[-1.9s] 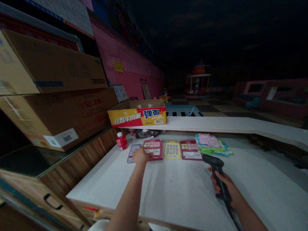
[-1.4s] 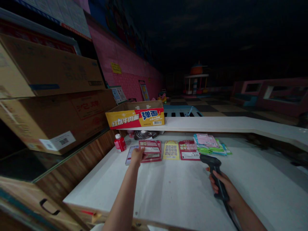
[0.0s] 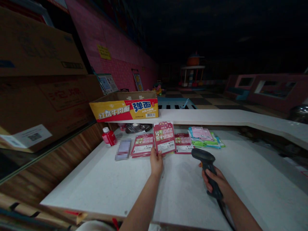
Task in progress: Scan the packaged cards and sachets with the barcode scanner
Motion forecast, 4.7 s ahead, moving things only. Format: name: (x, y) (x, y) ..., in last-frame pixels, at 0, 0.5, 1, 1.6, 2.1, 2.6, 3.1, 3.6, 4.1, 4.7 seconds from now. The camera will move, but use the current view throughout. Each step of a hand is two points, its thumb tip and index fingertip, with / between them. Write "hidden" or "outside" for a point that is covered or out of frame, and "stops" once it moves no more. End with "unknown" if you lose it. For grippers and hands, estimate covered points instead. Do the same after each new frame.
black barcode scanner: (209, 168) (215, 165) (215, 163) (215, 164) (216, 165) (216, 167) (216, 167) (212, 166) (208, 168) (207, 167)
red card packet: (165, 138) (173, 145) (183, 142) (184, 142) stops
red card packet: (143, 146) (143, 146) (143, 146) (143, 146) (143, 146) (143, 146) (142, 146) (169, 137) stops
left hand: (162, 150)/(159, 149) (171, 150)/(166, 149) (178, 147)/(177, 145) (180, 152)/(178, 147) (159, 145)/(156, 139) (141, 152)/(131, 151) (139, 148)/(137, 148) (164, 147)/(163, 146) stops
right hand: (205, 168)/(201, 166) (211, 161)/(208, 161) (211, 160)/(208, 160) (211, 160)/(207, 160) (211, 162)/(208, 162) (212, 164)/(208, 163) (212, 164)/(208, 163) (208, 163)/(204, 161) (203, 172)/(199, 166) (203, 171)/(200, 166)

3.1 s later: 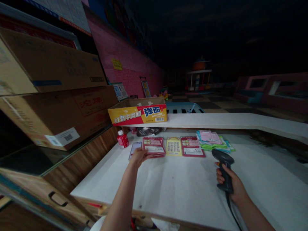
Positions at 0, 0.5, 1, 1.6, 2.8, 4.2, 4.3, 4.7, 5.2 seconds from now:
black barcode scanner: (225, 167) (221, 166) (216, 168) (216, 168) (224, 163) (226, 168) (226, 168) (226, 166) (221, 166)
red card packet: (154, 146) (178, 138) (176, 139) (177, 139) (193, 143) (194, 146) stops
red card packet: hidden (154, 146) (154, 146) (154, 146) (154, 146) (154, 148) (154, 147) (160, 141) (178, 139)
left hand: (151, 149)/(149, 148) (174, 148)/(172, 147) (173, 149)/(172, 148) (173, 149)/(171, 148) (191, 152)/(183, 146) (152, 153)/(144, 150) (153, 150)/(147, 151) (161, 150)/(158, 148) (173, 149)/(172, 147)
right hand: (220, 165)/(217, 164) (216, 164)/(212, 162) (211, 171)/(207, 166) (212, 170)/(209, 167) (220, 159)/(217, 160) (221, 164)/(218, 163) (221, 164)/(218, 163) (221, 163)/(218, 162) (215, 164)/(212, 162)

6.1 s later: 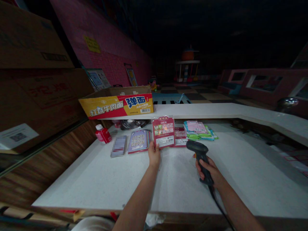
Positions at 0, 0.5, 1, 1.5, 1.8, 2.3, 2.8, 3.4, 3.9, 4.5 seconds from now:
black barcode scanner: (202, 159) (211, 154) (209, 153) (209, 153) (208, 153) (210, 156) (210, 156) (208, 156) (198, 160) (200, 161)
red card packet: (164, 132) (170, 139) (178, 135) stops
purple card packet: (138, 141) (138, 141) (138, 141) (138, 141) (138, 141) (138, 141) (135, 142) (153, 135) (161, 133) (162, 132)
left hand: (158, 143)/(158, 142) (163, 144)/(159, 141) (169, 139)/(167, 137) (176, 146)/(169, 141) (176, 147)/(169, 140) (144, 143)/(137, 140) (134, 147)/(128, 145) (148, 143)/(146, 140) (156, 145)/(157, 142) (156, 145)/(157, 142)
right hand: (199, 159)/(194, 157) (207, 151)/(204, 151) (206, 150)/(202, 150) (206, 150)/(202, 150) (206, 150)/(202, 150) (206, 154)/(203, 152) (206, 154)/(203, 153) (205, 153)/(202, 152) (195, 162)/(190, 157) (196, 163)/(193, 161)

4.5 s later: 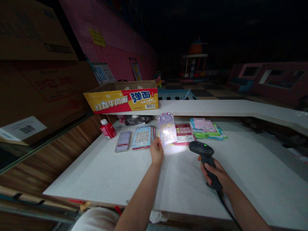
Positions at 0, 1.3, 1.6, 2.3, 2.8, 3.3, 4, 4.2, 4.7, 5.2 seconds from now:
purple card packet: (167, 129) (164, 135) (165, 135) (165, 136) (165, 136) hidden hidden hidden hidden hidden
light blue card packet: (141, 137) (141, 137) (141, 137) (141, 137) (145, 133) (164, 129) (165, 130) (164, 130) (166, 135) (168, 136)
left hand: (160, 142)/(162, 139) (168, 147)/(167, 141) (169, 148)/(168, 141) (142, 143)/(131, 141) (146, 139)/(144, 138) (163, 139)/(162, 139) (162, 141)/(162, 138) (164, 139)/(163, 138) (159, 139)/(158, 136) (173, 148)/(172, 142)
right hand: (203, 163)/(199, 160) (208, 156)/(204, 154) (208, 156)/(203, 155) (208, 158)/(203, 156) (207, 157)/(202, 155) (204, 160)/(200, 156) (204, 164)/(199, 161) (204, 164)/(199, 160) (205, 160)/(200, 157) (205, 160)/(200, 157)

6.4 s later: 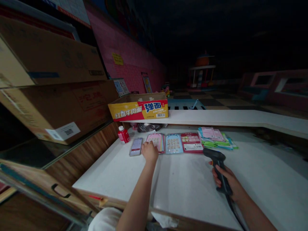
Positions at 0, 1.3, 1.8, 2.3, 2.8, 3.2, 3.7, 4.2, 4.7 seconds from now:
pink card packet: (154, 141) (174, 136) (174, 135) (174, 136) (170, 134) (176, 142) stops
left hand: (155, 146)/(153, 143) (170, 145)/(169, 145) (171, 146)/(170, 148) (171, 146)/(170, 147) (169, 145)/(166, 142) (171, 146)/(169, 143) (182, 154)/(182, 149) (171, 147)/(171, 142) (156, 150)/(147, 146)

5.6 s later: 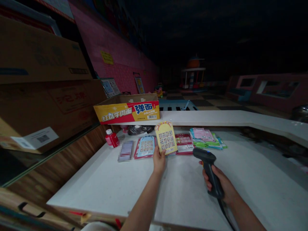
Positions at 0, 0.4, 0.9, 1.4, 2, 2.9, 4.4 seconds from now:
black barcode scanner: (209, 169) (205, 172) (204, 174) (205, 173) (209, 167) stops
yellow card packet: (166, 138) (166, 139) (166, 139) (165, 138) (168, 146) stops
light blue card packet: (146, 146) (146, 146) (146, 146) (146, 146) (146, 146) (146, 146) (149, 136)
left hand: (165, 148)/(163, 146) (165, 149)/(163, 146) (165, 149)/(163, 146) (165, 149)/(163, 146) (163, 147)/(161, 144) (172, 155)/(171, 150) (150, 144)/(148, 143)
right hand: (210, 165)/(201, 163) (206, 170)/(197, 168) (206, 170)/(196, 173) (207, 168)/(197, 171) (212, 162)/(202, 165) stops

